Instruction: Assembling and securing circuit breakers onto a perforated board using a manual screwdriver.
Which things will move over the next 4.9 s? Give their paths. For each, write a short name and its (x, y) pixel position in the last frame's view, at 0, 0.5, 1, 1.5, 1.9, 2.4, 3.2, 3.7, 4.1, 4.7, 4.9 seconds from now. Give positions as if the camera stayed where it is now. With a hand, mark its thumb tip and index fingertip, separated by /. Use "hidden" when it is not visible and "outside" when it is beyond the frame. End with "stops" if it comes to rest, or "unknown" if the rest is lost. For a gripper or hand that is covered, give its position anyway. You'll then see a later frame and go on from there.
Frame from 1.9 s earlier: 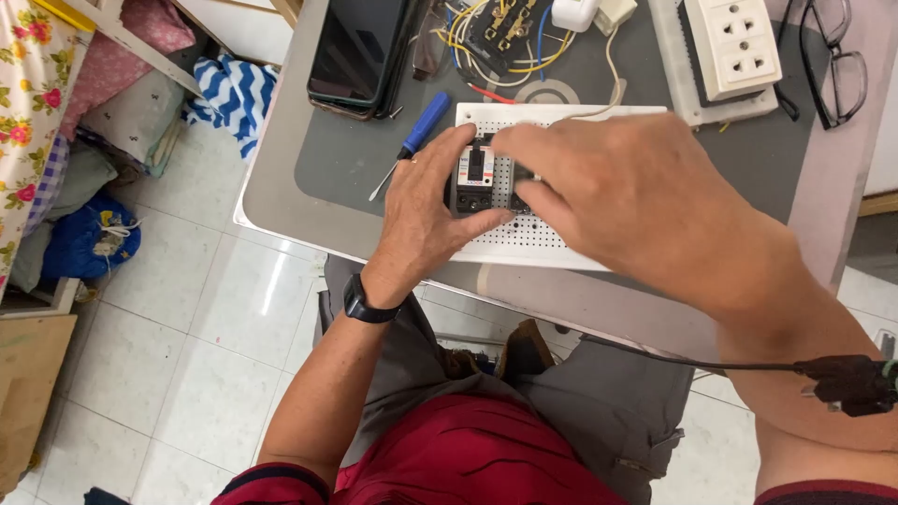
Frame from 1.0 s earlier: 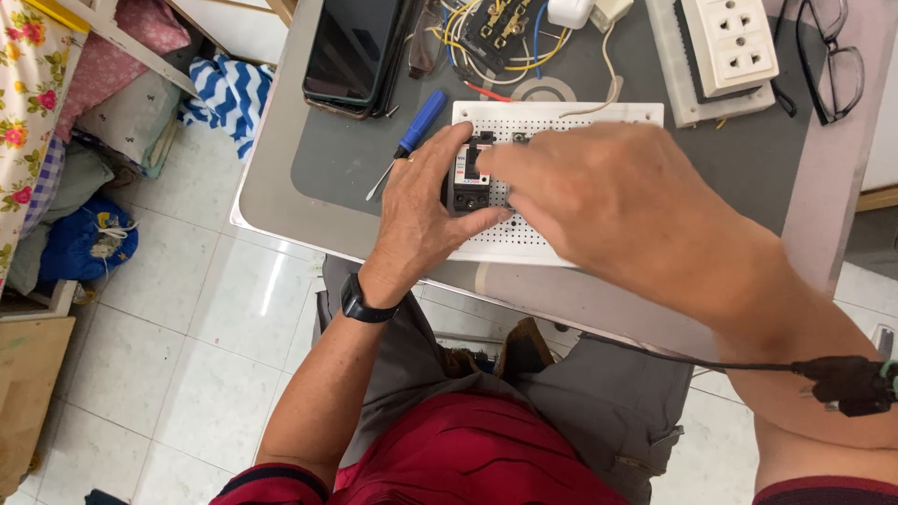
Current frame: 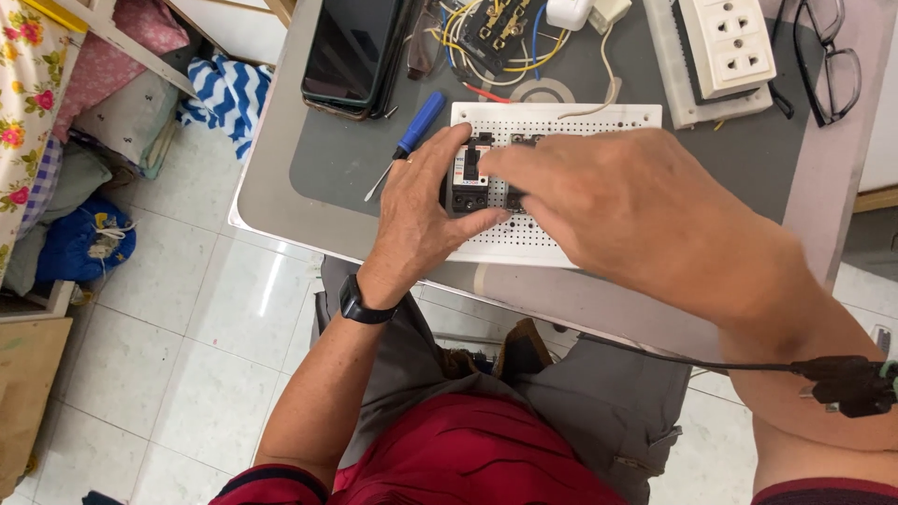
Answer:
white perforated board with circuit breakers: (554, 187) (554, 187) (554, 187) (554, 186) (555, 185) (555, 183) (549, 186) (544, 192) (539, 192) stops
right hand: (537, 182)/(519, 185) (518, 177)/(518, 145) (513, 170)/(534, 148) (538, 191)/(491, 184) (534, 195)/(492, 196) (507, 174)/(478, 159) (512, 164)/(481, 132) (521, 148)/(540, 159) (523, 153)/(529, 152) (535, 175)/(531, 153) (549, 175)/(511, 137)

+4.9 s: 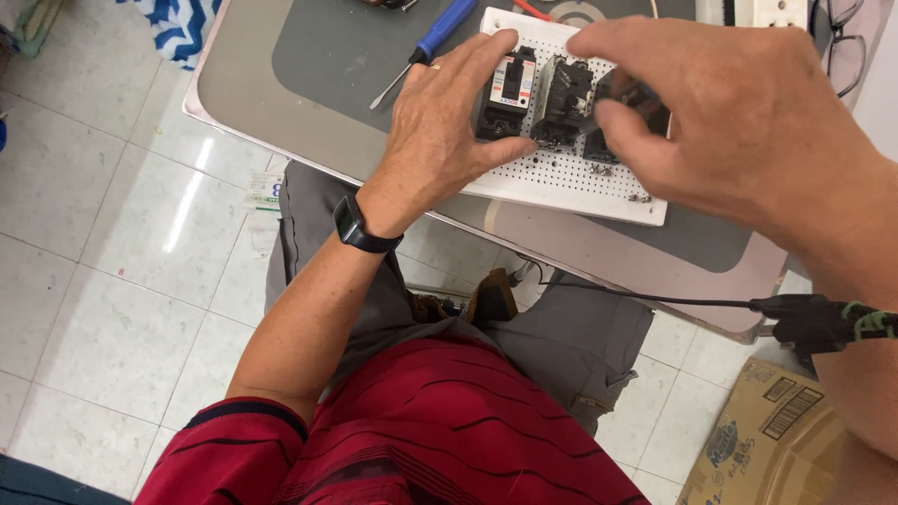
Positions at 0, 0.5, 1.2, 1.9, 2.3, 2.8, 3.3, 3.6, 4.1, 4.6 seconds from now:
dark screwdriver with blue cap: (629, 94) (629, 102) (619, 108) (613, 102) (609, 99) (624, 103) (612, 103) (623, 114) (631, 116) hidden
white perforated board with circuit breakers: (574, 121) (573, 121) (574, 122) (579, 123) (576, 122) (578, 123) (578, 121) (578, 120) (600, 119) (600, 119)
left hand: (529, 146)/(510, 38) (530, 146)/(509, 38) (529, 147)/(508, 36) (531, 149)/(510, 36) (528, 148)/(509, 38) (529, 149)/(511, 38) (533, 150)/(512, 42) (535, 148)/(513, 39) (508, 131)/(483, 28) outside
right hand: (618, 94)/(586, 41) (601, 108)/(597, 62) (566, 123)/(577, 30) (607, 138)/(563, 90) (591, 109)/(596, 75) (604, 114)/(584, 66) (582, 103)/(601, 74) (618, 111)/(571, 61) (595, 113)/(599, 62) (641, 108)/(610, 69)

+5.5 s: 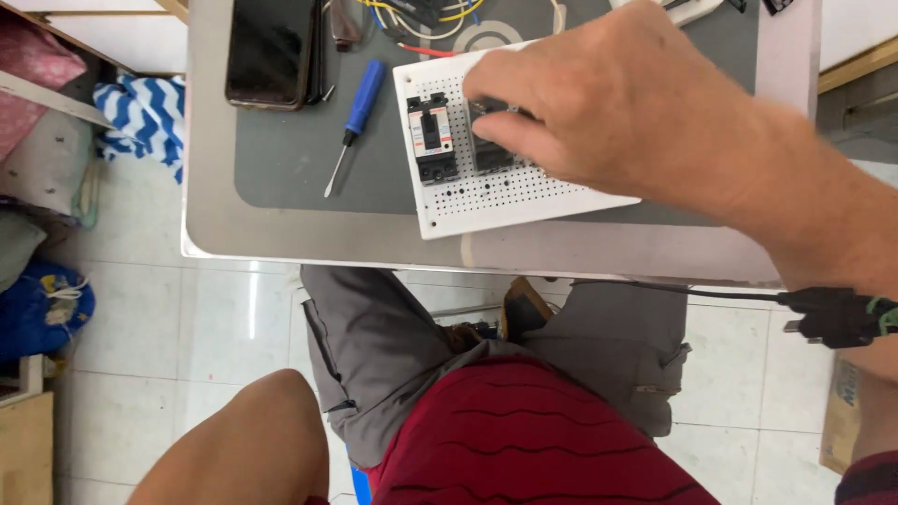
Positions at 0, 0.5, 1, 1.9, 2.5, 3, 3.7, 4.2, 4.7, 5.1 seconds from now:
smartphone in dark green case: hidden hidden hidden outside hidden hidden outside outside (242, 68) (242, 68)
smartphone in worn brown case: (269, 49) (269, 49) (269, 49) (265, 35) hidden hidden (9, 116) (271, 18) hidden hidden
right hand: (484, 118)/(504, 100) (518, 109)/(472, 98) (495, 117)/(471, 105) (493, 127)/(464, 118) (497, 115)/(504, 120) (516, 114)/(470, 109) (502, 119)/(456, 103) (507, 121)/(484, 113) (488, 116)/(496, 108) (473, 110)/(491, 110)

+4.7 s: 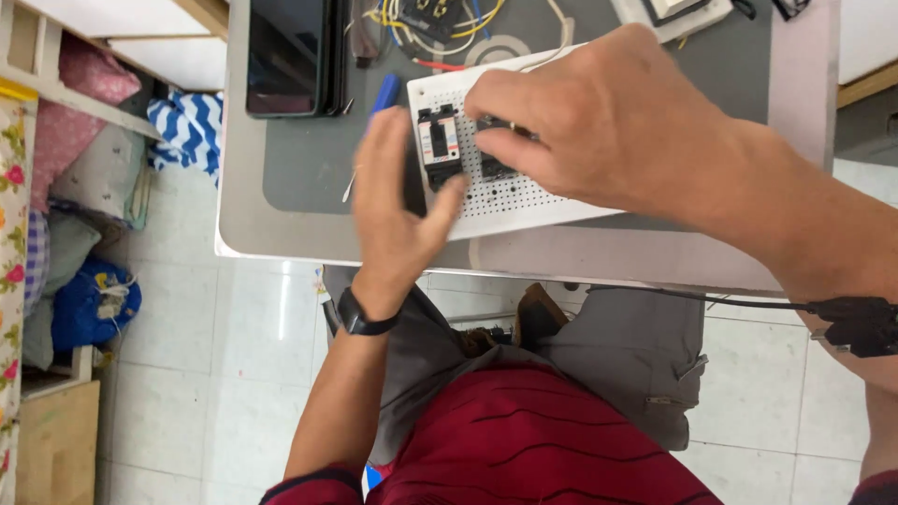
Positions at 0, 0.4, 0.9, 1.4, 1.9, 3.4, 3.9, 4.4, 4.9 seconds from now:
dark screwdriver with blue cap: hidden hidden (524, 143) (518, 141) (512, 139) (619, 102) (609, 129) (601, 139) (594, 136)
white perforated board with circuit breakers: (522, 142) (515, 146) (504, 151) (505, 150) (498, 151) (511, 145) stops
left hand: (454, 174)/(398, 114) (469, 181)/(422, 110) (465, 182)/(420, 113) (462, 183)/(422, 114) (463, 183)/(421, 116) (460, 179)/(425, 112) stops
right hand: (491, 123)/(498, 115) (478, 117)/(494, 117) (503, 125)/(458, 110) (481, 127)/(475, 112) (496, 132)/(445, 100) (576, 80)/(561, 71) (571, 105)/(560, 108) (569, 114)/(557, 124) (569, 121)/(536, 100)

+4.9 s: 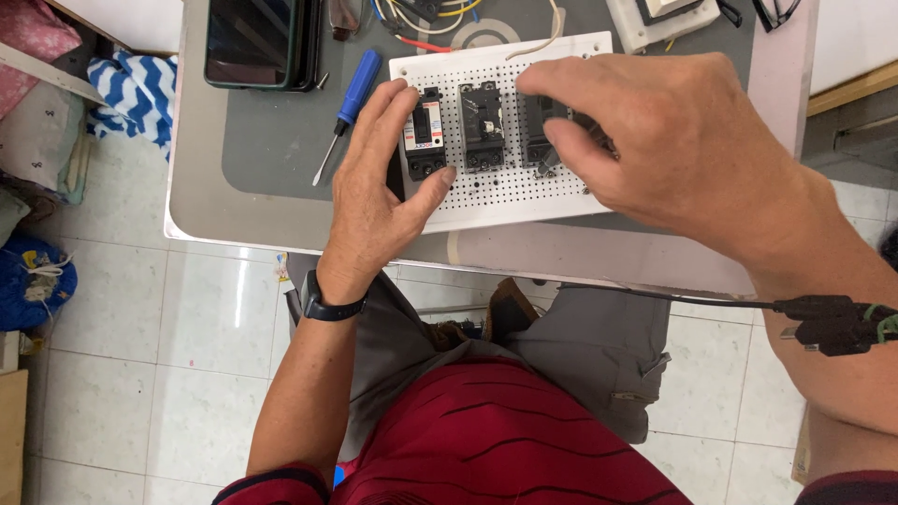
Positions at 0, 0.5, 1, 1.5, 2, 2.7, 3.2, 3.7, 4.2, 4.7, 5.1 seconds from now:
dark screwdriver with blue cap: (591, 132) (583, 128) (575, 124) (569, 113) (565, 103) (573, 133) (548, 148) (555, 147) (561, 147) (569, 131) (568, 135)
right hand: (567, 114)/(535, 89) (557, 126)/(515, 136) (520, 86)/(511, 129) (548, 72)/(552, 134) (552, 92)/(547, 86) (534, 139)/(546, 116) (541, 140)/(508, 118) (540, 159)/(509, 127) (537, 149)/(521, 109) (524, 135)/(552, 119) (549, 133)/(537, 120)

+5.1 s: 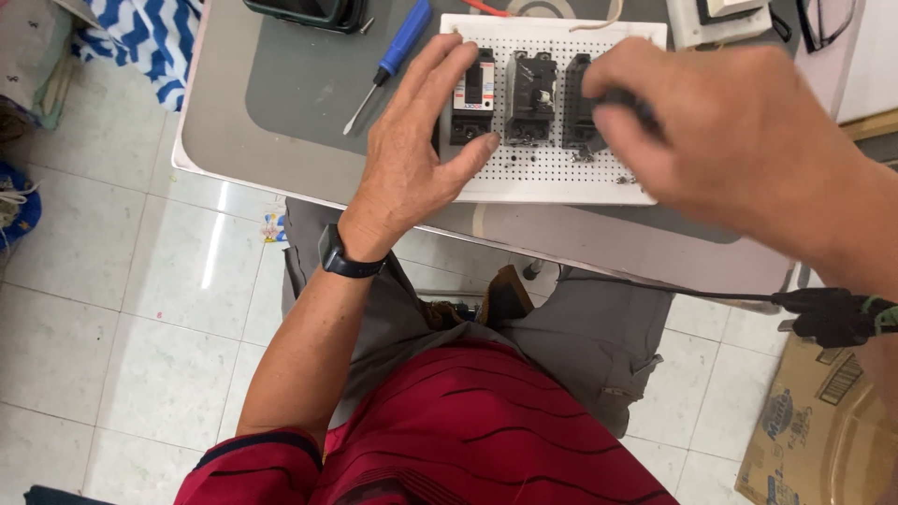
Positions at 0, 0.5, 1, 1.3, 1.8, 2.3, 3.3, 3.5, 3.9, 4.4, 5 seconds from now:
dark screwdriver with blue cap: (634, 111) (635, 123) (638, 118) (640, 121) (643, 128) (667, 104) (675, 97) (648, 111) (697, 103) (688, 112) (645, 116)
right hand: (614, 106)/(605, 91) (599, 126)/(607, 90) (621, 124)/(601, 65) (627, 129)/(599, 60) (659, 133)/(595, 75) (688, 104)/(631, 44) (643, 98)/(645, 41) (648, 116)/(626, 66) (689, 82)/(695, 48) (669, 102)/(681, 60) (656, 117)/(617, 79)

